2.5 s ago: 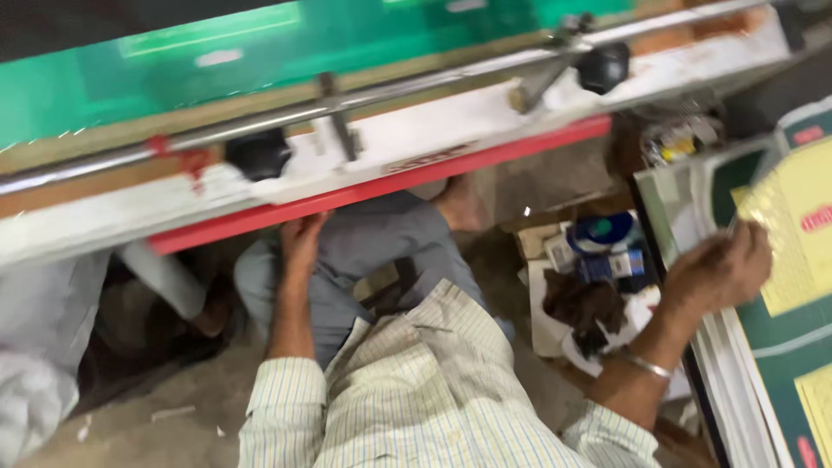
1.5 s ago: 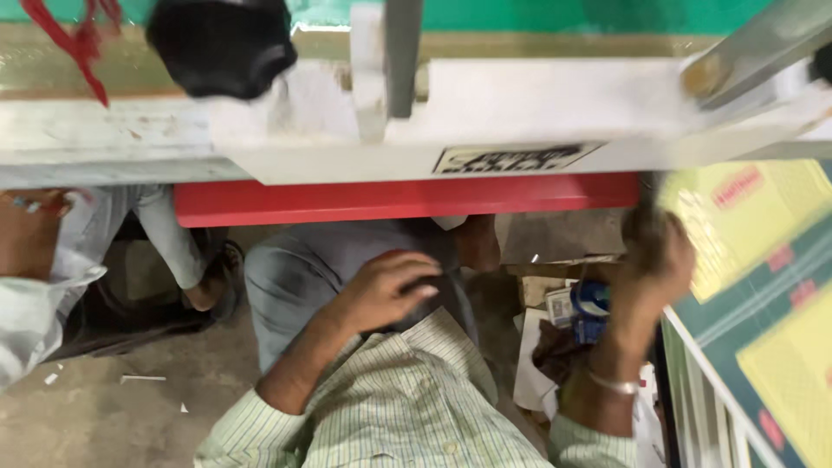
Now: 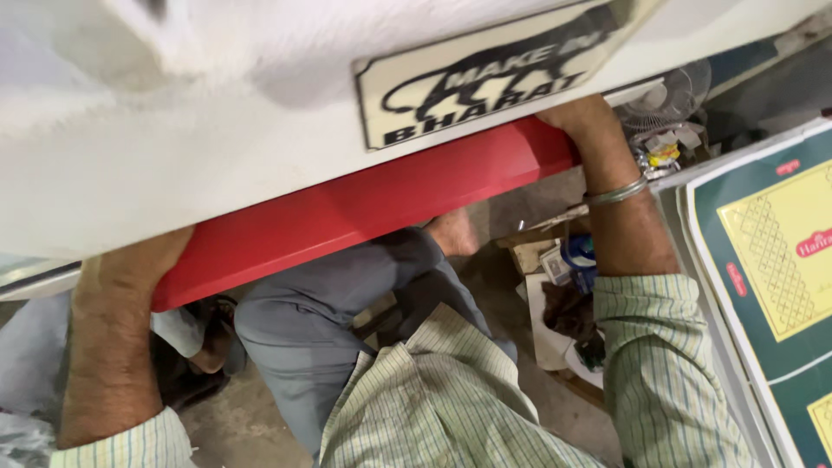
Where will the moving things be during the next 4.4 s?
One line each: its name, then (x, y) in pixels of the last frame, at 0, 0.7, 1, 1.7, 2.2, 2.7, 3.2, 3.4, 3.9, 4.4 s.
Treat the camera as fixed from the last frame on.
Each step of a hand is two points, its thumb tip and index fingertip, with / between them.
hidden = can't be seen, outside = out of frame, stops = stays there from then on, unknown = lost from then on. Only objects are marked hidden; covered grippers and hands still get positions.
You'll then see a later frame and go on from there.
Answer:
green and yellow printed sheet: (777, 292) (777, 292) (777, 292) (768, 247) (766, 274) (768, 287) (766, 287) (753, 295) (628, 198) (527, 115)
left hand: (189, 175)/(183, 162) (232, 302)/(219, 286) (333, 287)/(332, 280) (324, 245)/(326, 234) (323, 246)/(326, 236) (324, 248)/(326, 237) (326, 249)/(329, 240) (347, 259)/(344, 249) (478, 202)/(490, 182) (263, 100)/(248, 77)
right hand: (514, 77)/(512, 57) (591, 148)/(600, 123) (689, 226)/(741, 209) (766, 256)/(761, 261) (706, 256)/(715, 244) (714, 256)/(722, 245) (731, 254)/(723, 249) (718, 226)/(711, 218) (505, 135)/(504, 117) (542, 118)/(532, 105)

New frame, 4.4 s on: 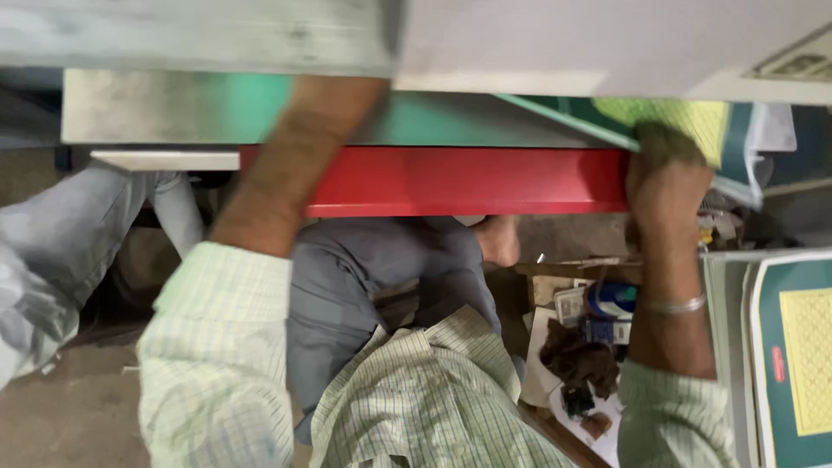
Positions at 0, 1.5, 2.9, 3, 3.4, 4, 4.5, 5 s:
green and yellow printed sheet: (796, 358) (796, 358) (819, 446) (817, 395) (815, 379) (799, 373) (763, 332) (694, 189)
left hand: (371, 38)/(365, 10) (295, 167)/(274, 129) (371, 221)/(368, 214) (371, 220)/(369, 213) (371, 220)/(368, 210) (373, 220)/(369, 210) (416, 244)/(419, 228) (533, 142)/(532, 138)
right hand: (644, 144)/(638, 128) (645, 146)/(650, 134) (811, 357)/(808, 352) (779, 329)/(777, 320) (746, 323)/(764, 309) (749, 318)/(759, 311) (724, 268)/(735, 252) (557, 152)/(564, 130)

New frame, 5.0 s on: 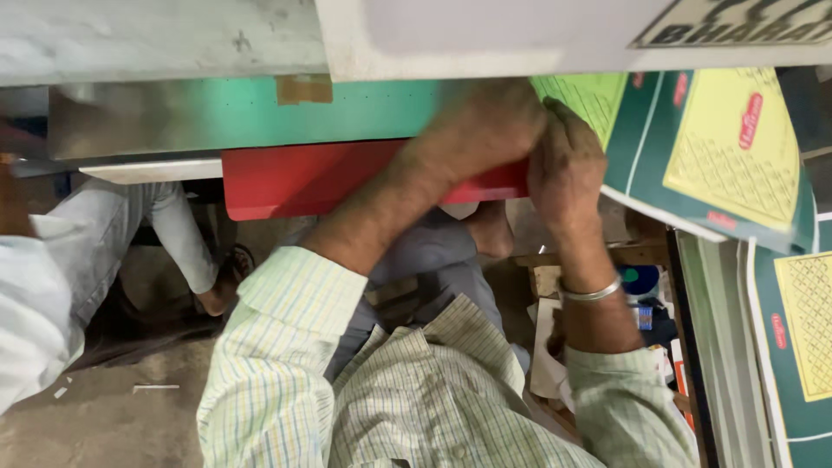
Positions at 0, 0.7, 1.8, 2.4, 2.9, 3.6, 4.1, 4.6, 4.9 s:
green and yellow printed sheet: (796, 351) (796, 351) (796, 351) (796, 351) outside (781, 269) (789, 304) (763, 303) (763, 219)
left hand: (516, 124)/(515, 120) (252, 60)/(244, 39) (306, 189)/(263, 153) (352, 234)/(352, 223) (347, 223)/(348, 215) (370, 216)/(371, 207) (366, 217)/(367, 200) (447, 269)/(451, 248) (580, 201)/(603, 188)
right hand: (541, 132)/(547, 107) (565, 69)/(570, 56) (627, 137)/(637, 110) (725, 294)/(792, 292) (771, 335)/(778, 325) (779, 298)/(771, 302) (772, 307)/(777, 307) (748, 246)/(740, 239) (657, 124)/(662, 121)

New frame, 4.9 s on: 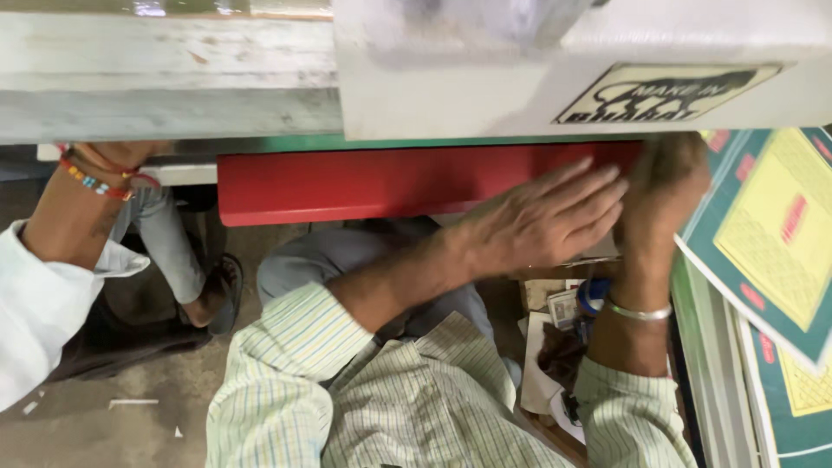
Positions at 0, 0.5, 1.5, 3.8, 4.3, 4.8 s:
green and yellow printed sheet: (767, 234) (644, 104) hidden hidden hidden hidden
left hand: (582, 215)/(605, 202) (442, 47)/(449, 24) (313, 127)/(306, 104) (385, 224)/(385, 218) (385, 226)/(383, 221) (399, 238)/(399, 230)
right hand: (655, 142)/(660, 138) (633, 145)/(623, 123) (605, 117)/(607, 101) unknown

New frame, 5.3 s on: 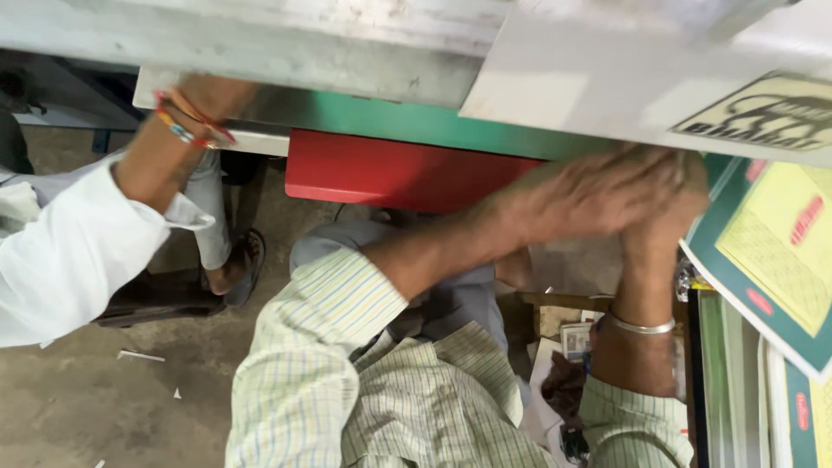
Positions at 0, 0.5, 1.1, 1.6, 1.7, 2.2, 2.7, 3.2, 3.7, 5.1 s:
green and yellow printed sheet: (767, 247) (634, 146) hidden hidden hidden hidden hidden hidden hidden hidden
green and yellow printed sheet: (806, 423) (806, 423) (806, 423) (806, 423) (806, 423) (806, 423) (806, 423) outside outside outside
left hand: (632, 189)/(672, 172) (410, 63)/(418, 40) (364, 131)/(350, 107) (377, 146)/(369, 124) (373, 148)/(362, 129) (403, 289)/(403, 279) (394, 223)/(397, 215) (385, 226)/(389, 217) (377, 224)/(380, 217) (457, 284)/(466, 264)
right hand: (662, 161)/(660, 152) (626, 142)/(630, 137) (630, 154)/(631, 140) (666, 149)/(669, 138) (672, 152)/(676, 141) (672, 294)/(692, 280) (749, 392)/(787, 396) (756, 401)/(775, 400) (772, 396)/(778, 407) (808, 334)/(811, 321)

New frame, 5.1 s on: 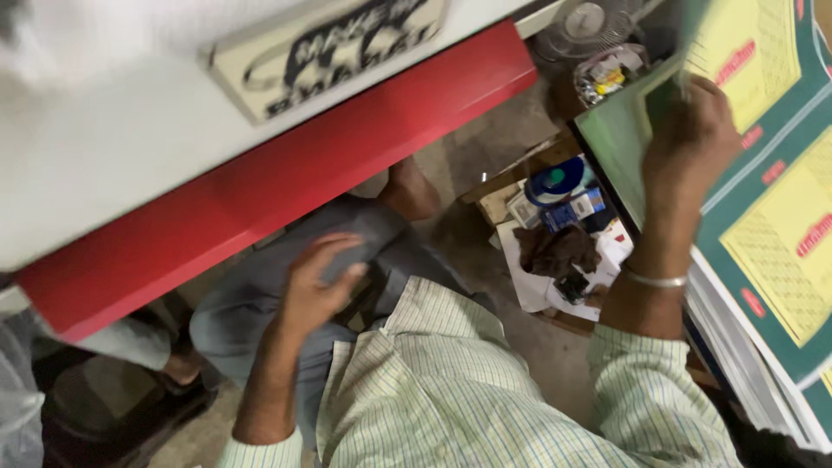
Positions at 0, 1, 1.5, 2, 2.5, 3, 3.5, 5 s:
green and yellow printed sheet: hidden (704, 181) (704, 181) (704, 181) (704, 181) (704, 181) (737, 210) (669, 224)
left hand: (359, 269)/(355, 245) (5, 93)/outside (62, 188)/(42, 183) (115, 229)/(82, 222) (304, 257)/(300, 254) (305, 244)/(297, 241) (302, 250)/(294, 244) (349, 258)/(341, 244)

